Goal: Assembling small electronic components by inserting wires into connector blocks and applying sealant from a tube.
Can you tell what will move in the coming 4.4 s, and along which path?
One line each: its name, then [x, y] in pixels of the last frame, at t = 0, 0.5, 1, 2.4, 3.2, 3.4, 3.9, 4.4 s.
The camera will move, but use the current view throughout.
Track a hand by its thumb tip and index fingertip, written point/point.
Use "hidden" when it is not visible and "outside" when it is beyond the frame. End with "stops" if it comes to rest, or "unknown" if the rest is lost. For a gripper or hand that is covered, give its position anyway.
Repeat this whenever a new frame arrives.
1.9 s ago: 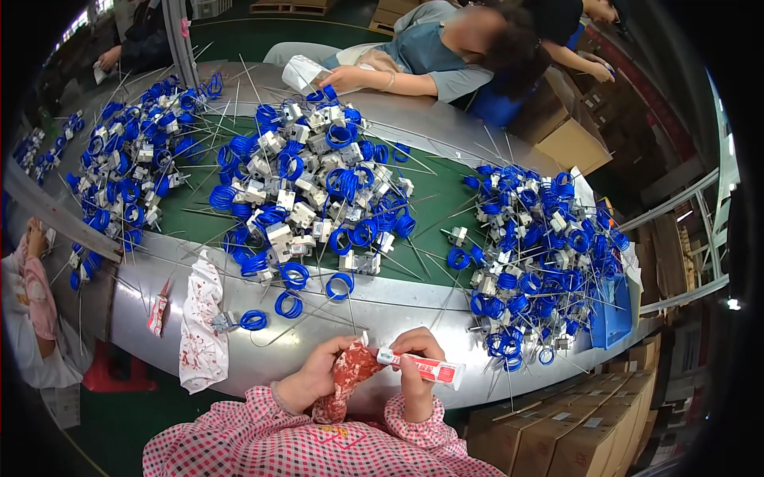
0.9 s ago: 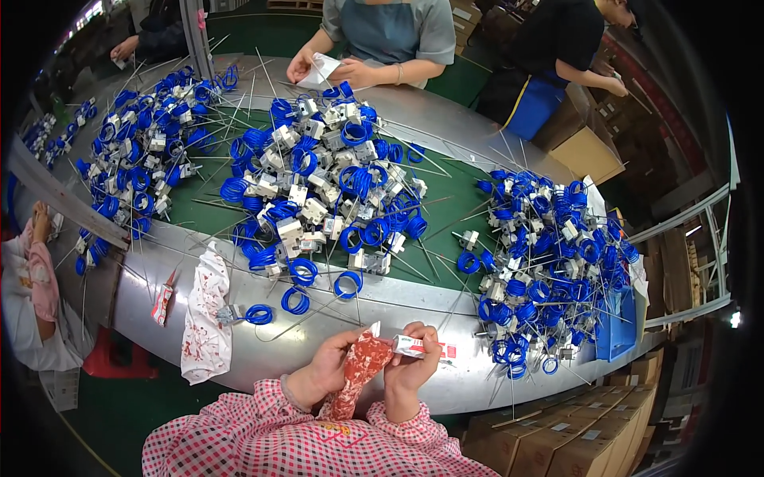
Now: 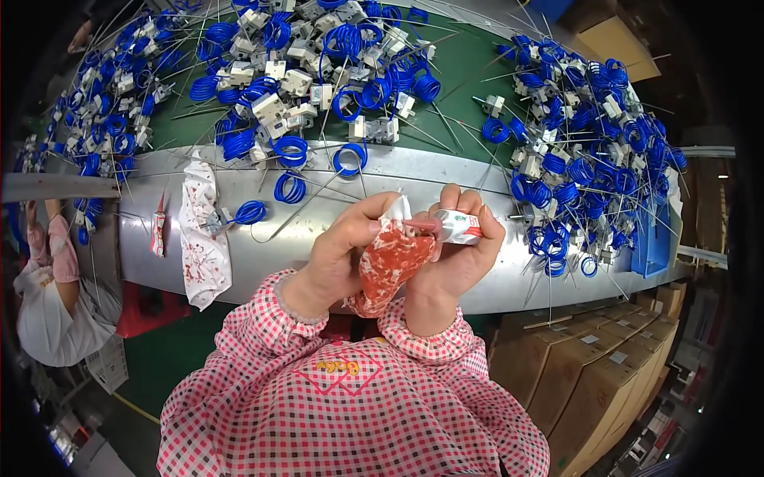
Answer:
red and white sealant tube: [458, 225] [467, 231] [450, 226] [459, 196] [474, 192] [470, 206] [498, 253] [543, 258]
heavily red-stained rag: [389, 262] [405, 240] [388, 250] [378, 250] [363, 259] [362, 258] [423, 207] [421, 261]
left hand: [373, 221]/[408, 214] [391, 219]/[396, 224] [380, 214]/[389, 232] [386, 181]/[407, 182] [383, 169]/[381, 185] [383, 172]/[378, 186] [428, 202]/[425, 209] [362, 207]/[364, 194]
right hand: [493, 208]/[464, 212] [501, 215]/[471, 212] [487, 207]/[455, 212] [479, 176]/[458, 184] [468, 172]/[460, 164] [469, 184]/[457, 180] [502, 223]/[490, 226] [559, 246]/[546, 228]

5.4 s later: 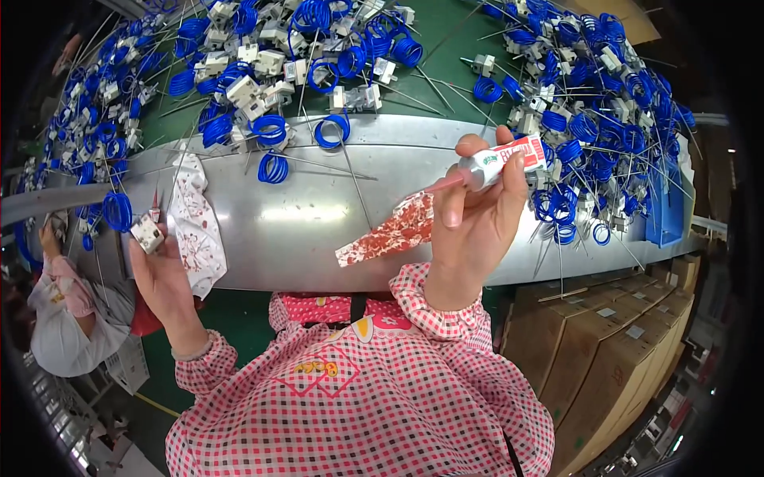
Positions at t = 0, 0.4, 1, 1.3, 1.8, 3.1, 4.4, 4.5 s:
red and white sealant tube: [499, 161] [573, 271] [563, 330] [539, 347] [525, 356] [515, 353] [482, 366] [481, 366]
white connector block with blue coil: [143, 230] [326, 234] [392, 239] [375, 257] [380, 283] [383, 277] [380, 263] [379, 263]
left hand: [136, 242]/[143, 220] [300, 261]/[341, 189] [352, 231]/[414, 205] [408, 295]/[379, 210] [406, 329]/[396, 242] [414, 328]/[396, 227] [382, 289]/[401, 209] [382, 291]/[400, 209]
right hand: [528, 164]/[505, 127] [595, 255]/[597, 180] [600, 366]/[617, 297] [573, 403]/[613, 319] [548, 404]/[597, 314] [535, 410]/[589, 321] [485, 424]/[470, 339] [485, 425]/[464, 338]

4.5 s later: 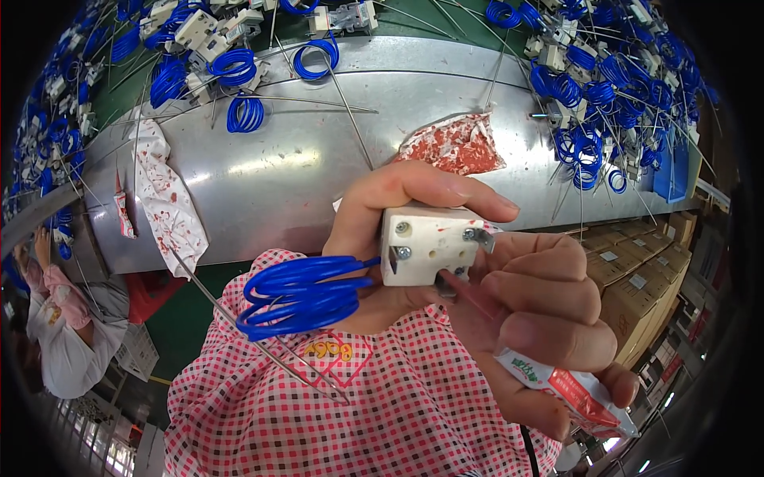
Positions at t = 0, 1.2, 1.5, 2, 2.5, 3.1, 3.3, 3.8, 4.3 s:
red and white sealant tube: [559, 385] [589, 356] [580, 355] [579, 352] [581, 347] [585, 339] [591, 342] [615, 335] [619, 318]
white connector block with blue coil: [424, 248] [428, 258] [426, 240] [429, 233] [441, 228] [455, 230] [463, 232] [463, 245] [474, 244]
left hand: [435, 295]/[447, 160] [438, 328]/[471, 189] [444, 293]/[463, 187] [449, 301]/[456, 184] [463, 298]/[470, 179] [473, 289]/[488, 180] [474, 287]/[492, 181] [467, 313]/[498, 197] [475, 312]/[509, 197]
right hand: [552, 443]/[550, 362] [601, 403]/[563, 347] [574, 414]/[670, 332] [559, 412]/[663, 340] [562, 406]/[654, 340] [580, 400]/[670, 326] [576, 413]/[680, 328] [614, 398]/[699, 288] [623, 383]/[700, 274]

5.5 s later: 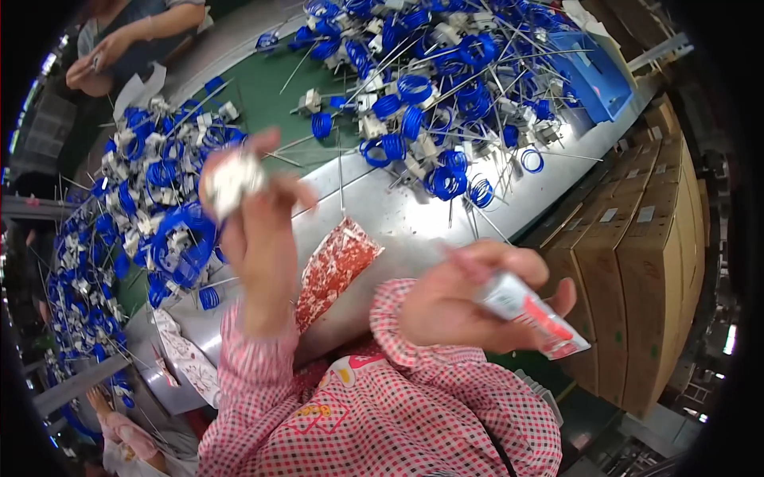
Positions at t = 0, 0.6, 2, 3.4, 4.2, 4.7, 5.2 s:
red and white sealant tube: [528, 310] [542, 263] [349, 325] [320, 281] [300, 315] [317, 298] [344, 278]
heavily red-stained rag: [334, 268] [334, 268] [334, 268] [295, 279] [274, 292] [270, 301] [260, 323]
left hand: [264, 185]/[254, 135] [329, 124]/[323, 94] [271, 332]/[261, 318] [272, 304]/[263, 295] [267, 304]/[266, 305] [267, 306]/[267, 302] [162, 259]/[164, 240]
right hand: [545, 370]/[585, 287] [562, 263]/[552, 226] [332, 330]/[321, 316] [310, 291]/[305, 276] [288, 323]/[272, 310] [301, 308]/[290, 293] [322, 284]/[315, 269]

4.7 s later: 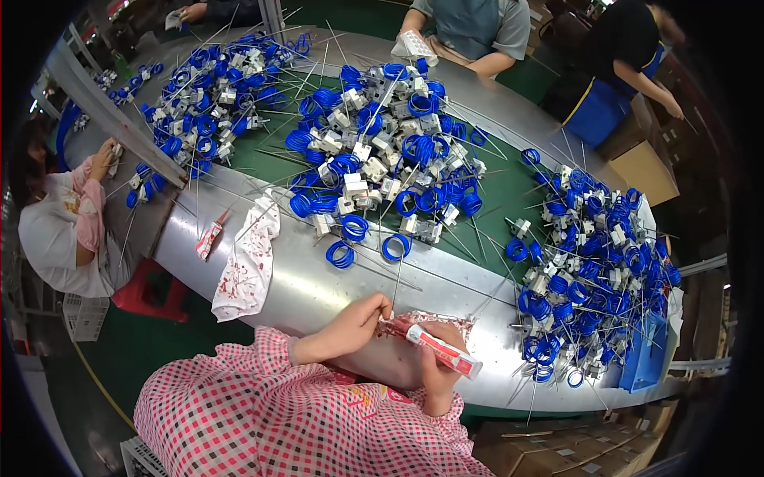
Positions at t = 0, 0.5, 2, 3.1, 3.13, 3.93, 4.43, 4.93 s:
red and white sealant tube: [442, 349] [467, 354] [556, 375] [513, 420] [510, 418] [493, 401] [496, 406] [506, 428]
white connector block with blue coil: hidden hidden [444, 340] [426, 378] [425, 380] [425, 384] [428, 379] [423, 391]
left hand: [382, 313]/[387, 311] [344, 189]/[364, 184] [437, 378]/[474, 336] [416, 424]/[457, 373] [414, 426]/[458, 375] [394, 431]/[457, 384] [395, 432]/[463, 379] [407, 440]/[451, 414]
right hand: [422, 344]/[427, 329] [449, 344]/[456, 332] [573, 374]/[591, 343] [545, 430]/[538, 393] [539, 432]/[527, 395] [520, 420]/[505, 375] [509, 430]/[514, 391] [471, 445]/[489, 428]

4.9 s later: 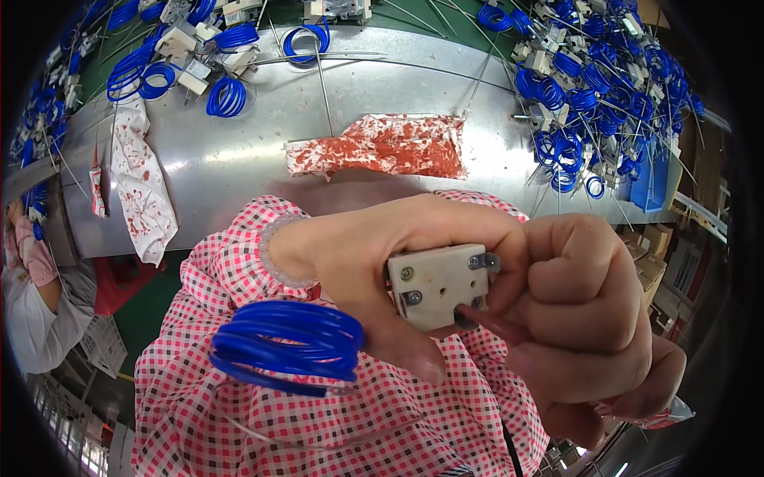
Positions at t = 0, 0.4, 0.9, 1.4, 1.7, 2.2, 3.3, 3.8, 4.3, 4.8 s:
red and white sealant tube: [633, 415] [661, 399] [665, 394] [671, 382] [677, 352] [681, 328] [650, 268] [608, 349] [610, 262] [434, 202]
white connector block with blue coil: [434, 290] [433, 311] [430, 325] [427, 323] [426, 312] [428, 308] [471, 140] outside hidden hidden
left hand: [434, 410]/[502, 329] [428, 422]/[497, 350] [399, 407]/[496, 342] [382, 410]/[497, 337] [387, 401]/[489, 329] [396, 396]/[481, 326] [500, 196]/[512, 133] outside outside [178, 77]/[188, 33]
right hand: [566, 457]/[596, 399] [572, 450]/[589, 399] [566, 453]/[586, 405] [565, 454]/[588, 396] [574, 441]/[595, 386] [591, 440]/[618, 374] [645, 331]/[692, 281] [622, 352]/[629, 333] [623, 264]/[619, 229] [389, 182]/[390, 158]

